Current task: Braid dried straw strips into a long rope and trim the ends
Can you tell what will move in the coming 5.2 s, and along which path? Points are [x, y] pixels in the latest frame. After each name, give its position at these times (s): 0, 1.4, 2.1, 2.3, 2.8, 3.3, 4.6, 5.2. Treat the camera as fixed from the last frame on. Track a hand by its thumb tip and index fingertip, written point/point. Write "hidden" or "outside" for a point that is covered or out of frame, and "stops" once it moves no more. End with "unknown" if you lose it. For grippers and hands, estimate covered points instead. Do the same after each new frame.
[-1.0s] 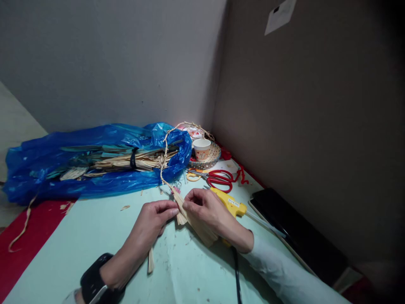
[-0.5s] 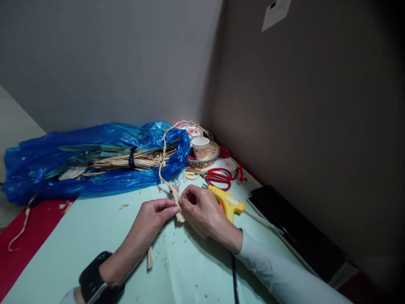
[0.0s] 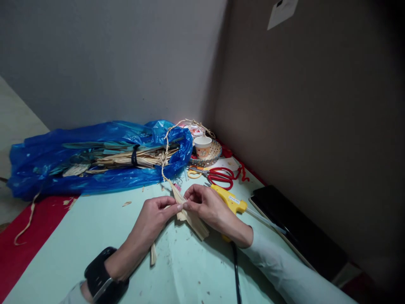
flat straw strip: [194, 220] [201, 215] [199, 215] [199, 215] [201, 222] [179, 201] [197, 231] [169, 251]
left hand: [183, 206]/[181, 211] [184, 207]/[182, 210] [181, 209]/[183, 209] [180, 203]/[182, 201] [179, 200]/[174, 201] [178, 202]/[177, 206] [179, 203]/[172, 212] [177, 201]/[174, 211]
right hand: [185, 205]/[186, 202] [192, 198]/[192, 193] [175, 202]/[173, 206] [188, 184]/[185, 191] [185, 198]/[187, 203] [184, 205]/[183, 210] [182, 205]/[186, 215] [183, 203]/[185, 218]

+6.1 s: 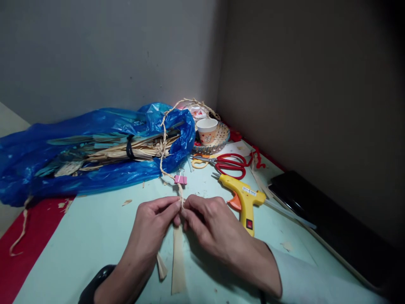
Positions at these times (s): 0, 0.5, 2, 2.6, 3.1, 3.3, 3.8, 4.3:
flat straw strip: [178, 256] [181, 251] hidden [159, 258] [165, 276] [164, 279] [157, 275] [158, 274]
left hand: [185, 204]/[187, 204] [185, 200]/[187, 202] [182, 236]/[194, 223] [190, 201]/[189, 206] [186, 202]/[185, 206] [186, 203]/[182, 212] [185, 207]/[182, 217] [184, 202]/[181, 215]
right hand: [188, 212]/[185, 225] [194, 203]/[197, 217] [187, 201]/[182, 215] [188, 199]/[187, 214] [193, 208]/[189, 219] [196, 212]/[192, 219] [187, 228]/[185, 231] [190, 200]/[184, 200]

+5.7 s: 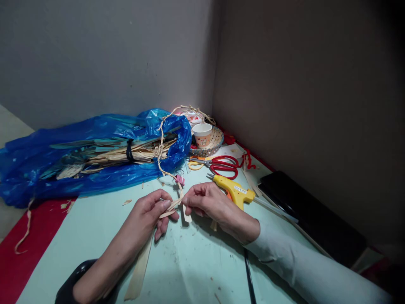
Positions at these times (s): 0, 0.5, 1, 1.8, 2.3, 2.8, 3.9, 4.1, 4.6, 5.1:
flat straw strip: [141, 263] [156, 241] [147, 258] [153, 249] [153, 249] [152, 252] [154, 255] [153, 256] [154, 249] [161, 251]
left hand: [176, 200]/[172, 207] [167, 197]/[168, 189] [176, 195]/[174, 201] [185, 195]/[178, 200] [182, 194]/[175, 200] [184, 199]/[178, 200] [183, 198]/[178, 202] [184, 194]/[179, 203] [183, 195]/[177, 202] [181, 188]/[179, 193]
right hand: [185, 202]/[185, 209] [185, 203]/[185, 209] [183, 203]/[182, 213] [185, 204]/[184, 219] [183, 205]/[185, 212] [179, 202]/[186, 207] [185, 200]/[185, 208] [187, 199]/[183, 205] [189, 192]/[189, 199] [164, 224]/[168, 231]

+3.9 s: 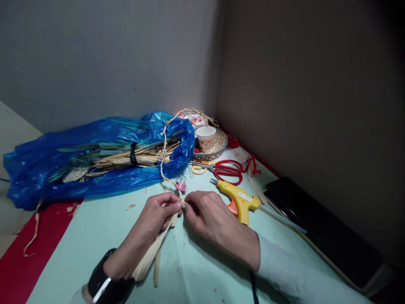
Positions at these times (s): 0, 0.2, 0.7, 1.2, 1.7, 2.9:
flat straw strip: [157, 264] [156, 266] [157, 258] [164, 261] [176, 247] [185, 200]
left hand: [186, 204]/[181, 208] [187, 201]/[183, 209] [187, 202]/[180, 209] [184, 195]/[182, 200] [184, 197]/[181, 197] [186, 201]/[185, 199]
right hand: [188, 207]/[189, 215] [191, 205]/[187, 212] [193, 198]/[193, 206] [167, 233]/[171, 239] [189, 246]/[183, 254] [197, 200]/[193, 197]

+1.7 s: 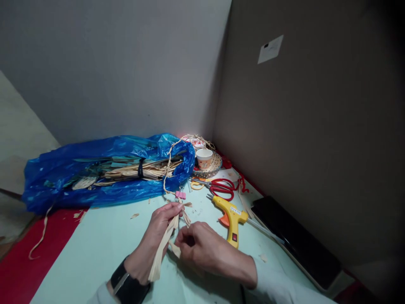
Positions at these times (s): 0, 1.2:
flat straw strip: [177, 251] [185, 210]
right hand: [188, 251]/[183, 258] [195, 211]/[192, 208]

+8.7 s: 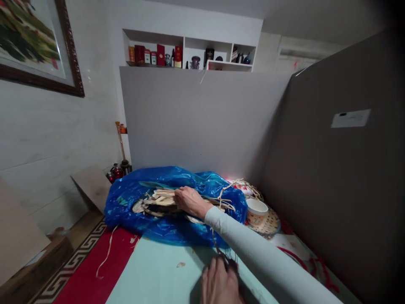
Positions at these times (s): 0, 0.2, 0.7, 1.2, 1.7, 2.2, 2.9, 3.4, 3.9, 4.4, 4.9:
braided straw rope: [215, 242] [215, 242] [215, 242] [215, 242] [215, 242] [215, 239] [217, 237] [216, 234] [219, 233] [216, 236] [216, 236]
tied bundle of dried straw: [172, 203] [173, 203] [182, 202] [181, 206] [180, 211] [180, 211] [179, 210] [179, 209] [178, 210] stops
coiled woven straw disc: hidden hidden hidden hidden hidden hidden [188, 196] [191, 196] [191, 199] [185, 199] [186, 186]
left hand: [227, 280]/[232, 261] [195, 224]/[198, 221] [176, 207]/[178, 199] [173, 214]/[179, 208] [184, 215]/[193, 213] [185, 218]/[194, 215] [184, 219]/[194, 210] [182, 220]/[193, 211] [182, 220]/[192, 208] [183, 222]/[191, 211] [184, 224]/[192, 212]
right hand: [176, 202]/[176, 197] [176, 200]/[176, 197] [199, 200]/[193, 198] [201, 203]/[197, 201] [211, 200]/[204, 198] [211, 200]/[208, 202] [207, 197]/[204, 199] [208, 189]/[206, 194] [210, 190]/[208, 192] [197, 198]/[195, 196] [188, 193]/[189, 187]

